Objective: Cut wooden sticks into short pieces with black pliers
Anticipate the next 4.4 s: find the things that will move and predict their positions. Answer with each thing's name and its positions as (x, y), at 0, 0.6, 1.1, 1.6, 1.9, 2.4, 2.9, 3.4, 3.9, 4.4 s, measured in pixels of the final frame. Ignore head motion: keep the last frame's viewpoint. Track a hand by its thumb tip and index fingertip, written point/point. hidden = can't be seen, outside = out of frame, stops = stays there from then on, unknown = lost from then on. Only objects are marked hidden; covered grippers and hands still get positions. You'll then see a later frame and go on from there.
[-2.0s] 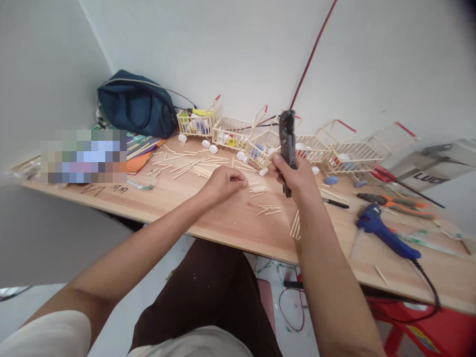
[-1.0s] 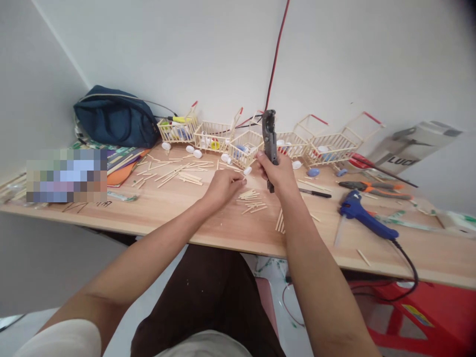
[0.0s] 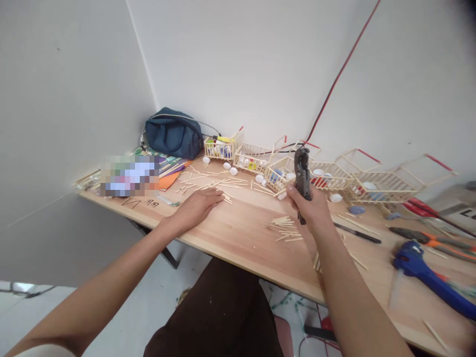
black pliers: (303, 178) (303, 179) (300, 179) (297, 181) (294, 181) (292, 181) (285, 181) (273, 183) (279, 183) (279, 183)
short wooden stick: (282, 192) (281, 193) (279, 193) (277, 194) (275, 195) (274, 195) (268, 196) (261, 202) (265, 200) (265, 201)
thin wooden stick: hidden hidden hidden hidden hidden hidden hidden (256, 197) (234, 170) hidden
left hand: (217, 204)/(226, 200) (210, 187)/(215, 187) (218, 178)/(221, 181) (224, 176)/(224, 178) (222, 177)/(221, 180) (219, 173)/(220, 175) (225, 170)/(226, 173) (263, 194)/(257, 194) (233, 180)/(236, 180) unknown
right hand: (287, 186)/(289, 190) (287, 185)/(291, 192) (284, 187)/(289, 193) (282, 188)/(285, 193) (281, 188)/(284, 194) (279, 188)/(281, 192) (273, 190)/(276, 194) (265, 195)/(270, 201) stops

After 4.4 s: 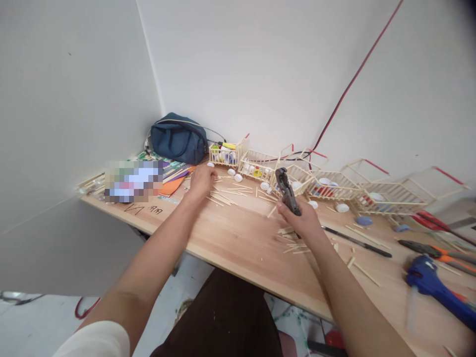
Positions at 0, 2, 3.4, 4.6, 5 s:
black pliers: (288, 192) (287, 193) (283, 190) (272, 195) (263, 198)
thin wooden stick: hidden hidden (258, 193) (266, 212) (266, 212)
right hand: (277, 203)/(281, 209) (277, 203)/(280, 209) (276, 205)/(278, 208) (270, 210)/(270, 213) (269, 210)/(269, 211)

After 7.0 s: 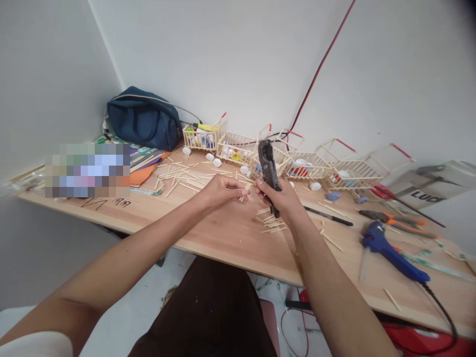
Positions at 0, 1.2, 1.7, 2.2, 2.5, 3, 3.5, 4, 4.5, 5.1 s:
black pliers: (269, 172) (257, 183) (255, 181) (255, 181) (254, 182) (254, 181) (253, 181) stops
short wooden stick: (245, 193) (237, 171) (236, 171) (236, 173) (236, 174) (236, 174) (236, 175) (235, 173) (235, 173) (237, 177)
thin wooden stick: (243, 192) (239, 169) (239, 169) (239, 171) (238, 172) stops
left hand: (253, 193)/(250, 197) (241, 173)/(240, 176) (241, 173)/(241, 178) (242, 173)/(243, 180) (242, 174)/(243, 181) (242, 174)/(239, 183) (240, 177)/(239, 183) stops
right hand: (256, 180)/(258, 185) (253, 186)/(251, 198) (250, 187)/(249, 195) (249, 187)/(248, 195) (250, 187)/(249, 197) (249, 187)/(250, 196) (250, 186)/(252, 200) (250, 185)/(248, 197) (249, 185)/(248, 197) (247, 186)/(252, 203)

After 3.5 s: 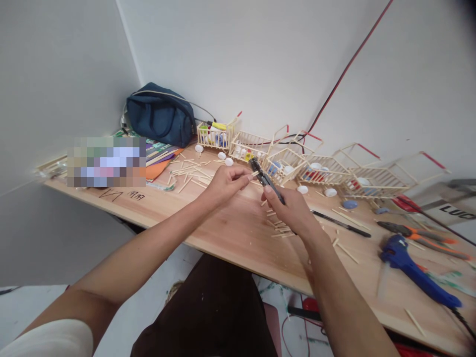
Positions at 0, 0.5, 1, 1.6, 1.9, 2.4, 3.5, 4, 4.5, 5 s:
black pliers: (267, 182) (265, 181) (264, 179) (264, 182) (265, 181) (284, 176) (333, 168) (332, 167) (334, 167) (338, 166)
left hand: (255, 177)/(253, 183) (252, 175)/(253, 180) (252, 175)/(255, 179) (252, 178)/(255, 182) (253, 178)/(256, 181) (258, 174)/(257, 182) (271, 201)/(269, 203) (276, 201)/(271, 206) (283, 214)/(276, 217) (285, 217)/(286, 222)
right hand: (265, 187)/(264, 202) (265, 186)/(260, 198) (264, 186)/(260, 198) (262, 187)/(264, 205) (263, 187)/(265, 205) (282, 175)/(268, 190) (321, 167)/(304, 173) (320, 166)/(303, 173) (323, 165)/(305, 174) (329, 164)/(308, 173)

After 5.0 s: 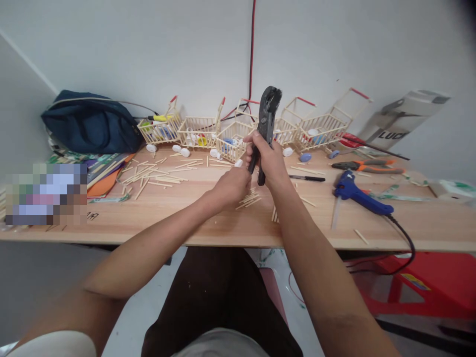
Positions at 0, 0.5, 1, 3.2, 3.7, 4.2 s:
black pliers: (265, 127) (272, 125) (268, 128) (238, 146) (248, 139) (247, 142)
short wooden stick: hidden hidden (218, 178) (226, 166) (229, 161) (229, 163)
left hand: (243, 189)/(246, 194) (244, 190)/(246, 193) (225, 182)/(223, 178) (225, 167)/(229, 173) unknown
right hand: (253, 127)/(246, 141) (260, 122)/(252, 140) (257, 126)/(248, 140) (224, 159)/(231, 165) (229, 151)/(236, 153) (230, 154)/(236, 156)

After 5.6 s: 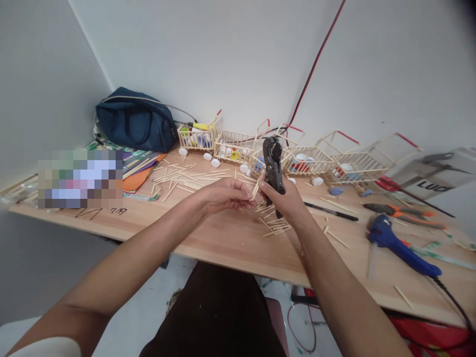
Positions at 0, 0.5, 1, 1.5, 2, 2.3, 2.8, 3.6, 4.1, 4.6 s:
black pliers: (274, 169) (261, 174) (289, 164) (265, 171) (259, 174) (259, 174) (259, 175) (259, 175) (264, 172) (270, 177)
short wooden stick: (258, 185) (251, 193) (268, 180) (252, 193) (251, 200) (251, 201) (251, 201) (252, 203) (251, 199) (256, 197)
left hand: (259, 197)/(252, 199) (257, 199)/(251, 202) (246, 200)/(246, 201) (257, 199)/(249, 202) (257, 205)/(249, 208) (257, 205)/(250, 207) (257, 207)/(249, 208) (260, 206)/(252, 208) (259, 199)/(256, 202) (260, 201)/(260, 204)
right hand: (259, 182)/(261, 188) (255, 187)/(255, 188) (272, 174)/(272, 178) (259, 189)/(257, 187) (255, 193)/(253, 190) (255, 193)/(253, 190) (255, 193)/(253, 191) (256, 192)/(256, 192) (256, 189)/(259, 192) (257, 188)/(263, 197)

